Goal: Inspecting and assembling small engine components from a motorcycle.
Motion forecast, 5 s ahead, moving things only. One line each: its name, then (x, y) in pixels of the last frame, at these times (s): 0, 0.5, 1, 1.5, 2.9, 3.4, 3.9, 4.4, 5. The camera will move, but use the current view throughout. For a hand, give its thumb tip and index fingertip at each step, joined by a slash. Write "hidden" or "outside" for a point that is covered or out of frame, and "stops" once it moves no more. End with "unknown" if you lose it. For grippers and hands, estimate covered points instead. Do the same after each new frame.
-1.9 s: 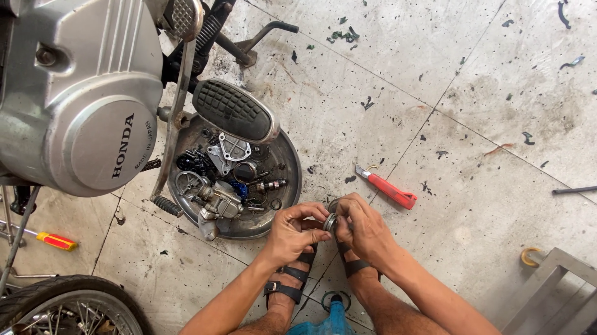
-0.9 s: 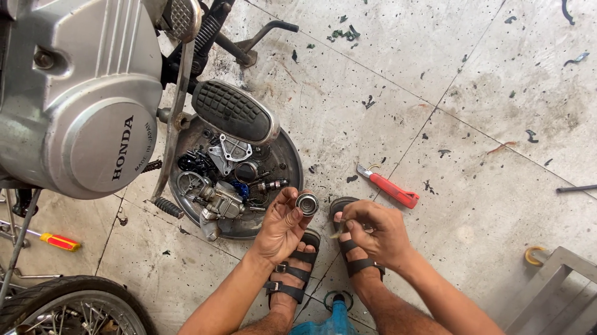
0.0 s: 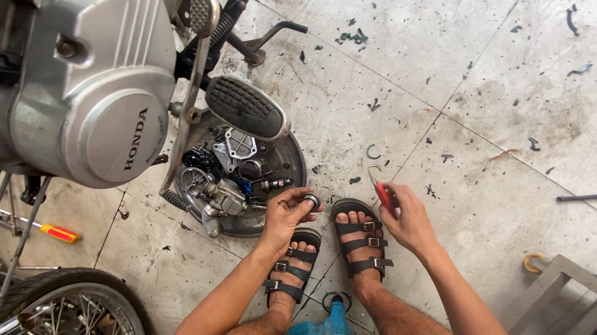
red utility knife: (382, 194) (342, 214) (340, 214) (338, 215) (346, 217) (346, 216) (352, 215) (342, 214) (342, 214)
left hand: (312, 202)/(311, 192) (308, 196)/(306, 190) (310, 200)/(305, 197) (309, 201)/(307, 196) (313, 205)/(310, 200) (314, 209)/(312, 205) (314, 206)/(311, 200) (320, 207)/(313, 204) (320, 208)/(314, 206)
right hand: (382, 208)/(381, 187) (346, 225)/(334, 208) (344, 221)/(334, 209) (343, 222)/(334, 210) (347, 225)/(339, 214) (348, 223)/(340, 213) (355, 217)/(348, 208) (345, 223)/(339, 208) (346, 223)/(339, 210)

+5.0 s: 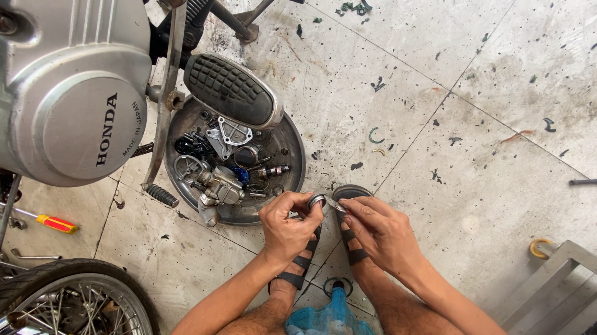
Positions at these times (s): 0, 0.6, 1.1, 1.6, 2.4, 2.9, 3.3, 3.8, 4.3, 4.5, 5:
red utility knife: (343, 209) (346, 210) (348, 210) (346, 210) (343, 210) (356, 209) (355, 209) (359, 210) (364, 205) (365, 204) (384, 194)
round metal cap: (316, 202) (318, 202) (320, 201) (319, 202) (317, 195) (313, 190) (316, 189) (315, 191) (312, 195) (314, 195) (297, 186)
left hand: (320, 201)/(313, 199) (321, 202)/(316, 196) (322, 203)/(317, 196) (323, 204)/(318, 196) (316, 197)/(316, 183) (313, 189)/(307, 187) (316, 189)/(309, 190) (316, 190)/(309, 193) (312, 194)/(307, 196) (315, 196)/(309, 196) (299, 194)/(293, 191)
right hand: (348, 217)/(340, 203) (351, 211)/(338, 200) (354, 209)/(341, 201) (353, 210)/(341, 200) (349, 216)/(343, 201) (346, 217)/(337, 206) (344, 216)/(335, 207) (348, 215)/(339, 206) (362, 206)/(353, 199) (358, 206)/(347, 197) (384, 197)/(381, 184)

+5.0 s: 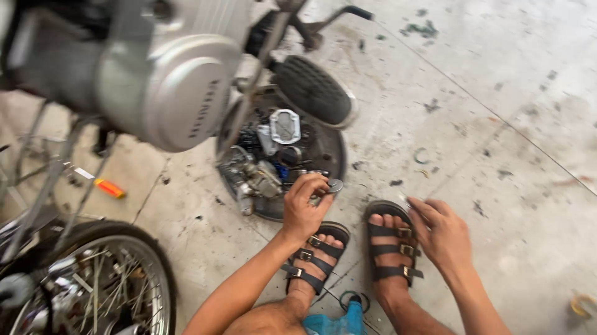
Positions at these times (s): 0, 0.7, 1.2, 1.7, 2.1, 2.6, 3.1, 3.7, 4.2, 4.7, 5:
red utility knife: (414, 210) (408, 201) (413, 206) (411, 199) (435, 193) (433, 187) stops
round metal cap: (333, 186) (256, 141) stops
round metal cap: hidden hidden hidden hidden (300, 166) (352, 190) (354, 188) stops
silver carburetor: (259, 179) (257, 174) (277, 187) stops
left hand: (330, 195)/(326, 191) (282, 184)/(242, 155) (244, 173)/(241, 157) (244, 168)/(248, 154) (303, 177)/(302, 151) (350, 199)/(347, 183) (348, 191)/(346, 191) (346, 185)/(344, 183) (346, 180)/(344, 181) (350, 186)/(352, 190) (348, 184)/(349, 187)
right hand: (411, 214)/(410, 201) (407, 205)/(409, 194) (407, 206)/(408, 195) (407, 203)/(409, 192) (387, 190)/(388, 176) (356, 195)/(358, 186) (359, 192)/(364, 193) (360, 191)/(364, 196) (360, 189)/(362, 189) (365, 191)/(370, 193) (364, 190)/(368, 193)

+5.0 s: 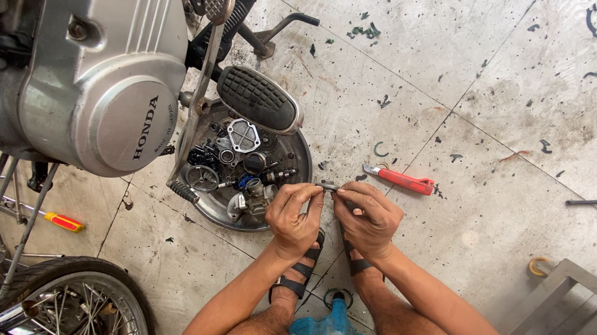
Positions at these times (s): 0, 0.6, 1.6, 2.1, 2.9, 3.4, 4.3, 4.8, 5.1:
round metal cap: (327, 187) (327, 195) (336, 222) (339, 218) (372, 222) (347, 209) (346, 215) stops
flat metal washer: hidden hidden hidden hidden (321, 188) (372, 168) stops
left hand: (320, 187)/(320, 190) (317, 188)/(318, 193) (332, 212)/(330, 217) (332, 212)/(331, 216) (318, 195)/(311, 186) (348, 216)/(343, 200) (350, 227)/(344, 210) stops
right hand: (335, 191)/(339, 193) (337, 202)/(335, 185) (335, 233)/(339, 219) (335, 229)/(342, 215) (373, 232)/(376, 213) (358, 217)/(357, 202) (359, 211)/(353, 207) (358, 216)/(356, 217) (358, 216)/(357, 219)

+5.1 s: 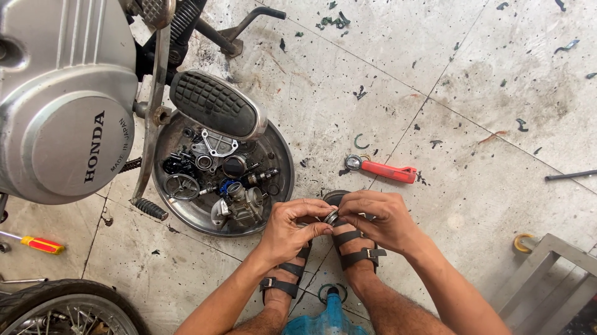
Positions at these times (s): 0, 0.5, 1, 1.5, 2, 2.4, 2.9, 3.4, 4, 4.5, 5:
red utility knife: (383, 170) (383, 170) (383, 170) (371, 168) (363, 200) (380, 181) (347, 217) (334, 217) (334, 218) (336, 217) (339, 215)
round metal cap: (331, 217) (326, 209) (326, 210) (322, 206) (302, 194) (304, 197) stops
flat metal washer: (353, 162) (353, 162) (353, 162) (353, 162) (348, 168) (370, 165) (331, 157) stops
left hand: (335, 228)/(331, 212) (323, 211)/(321, 195) (326, 222)/(324, 194) (322, 220)/(318, 193) (301, 192)/(297, 190) (302, 197)/(304, 191) (301, 200)/(304, 198) stops
right hand: (342, 213)/(341, 216) (343, 210)/(344, 187) (336, 222)/(343, 191) (372, 182)/(372, 162) (367, 194)/(354, 185) (378, 192)/(378, 179) (356, 227)/(345, 207) (335, 222)/(329, 212) (336, 224)/(329, 214) (337, 222)/(331, 213) (339, 218)/(336, 211)

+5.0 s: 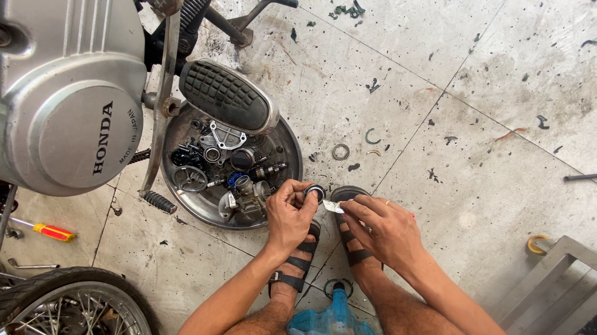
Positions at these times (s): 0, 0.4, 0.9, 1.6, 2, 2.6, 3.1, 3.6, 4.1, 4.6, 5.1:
red utility knife: (349, 209) (354, 207) (367, 209) (362, 214) (362, 211) (377, 209) (367, 215) (370, 210) (370, 212) (375, 197) (352, 210)
round metal cap: (314, 194) (317, 195) (318, 198) (319, 202) (320, 207) (327, 206) (329, 207) (331, 207) (332, 203) (315, 196) (314, 192)
left hand: (313, 194)/(314, 188) (315, 196)/(317, 191) (317, 198)/(314, 192) (317, 202)/(317, 197) (320, 209)/(319, 206) (325, 211)/(327, 200) (333, 206)/(331, 205) (331, 205)/(332, 203) (329, 205)/(333, 200) (319, 196)/(318, 183) (316, 194)/(313, 188)
right hand: (348, 213)/(345, 205) (353, 211)/(349, 203) (366, 212)/(363, 205) (352, 217)/(349, 211) (357, 212)/(354, 208) (345, 216)/(346, 197) (343, 208)/(340, 203) (343, 208)/(344, 208) (345, 212)/(346, 217) (365, 203)/(364, 174) (346, 216)/(342, 209)

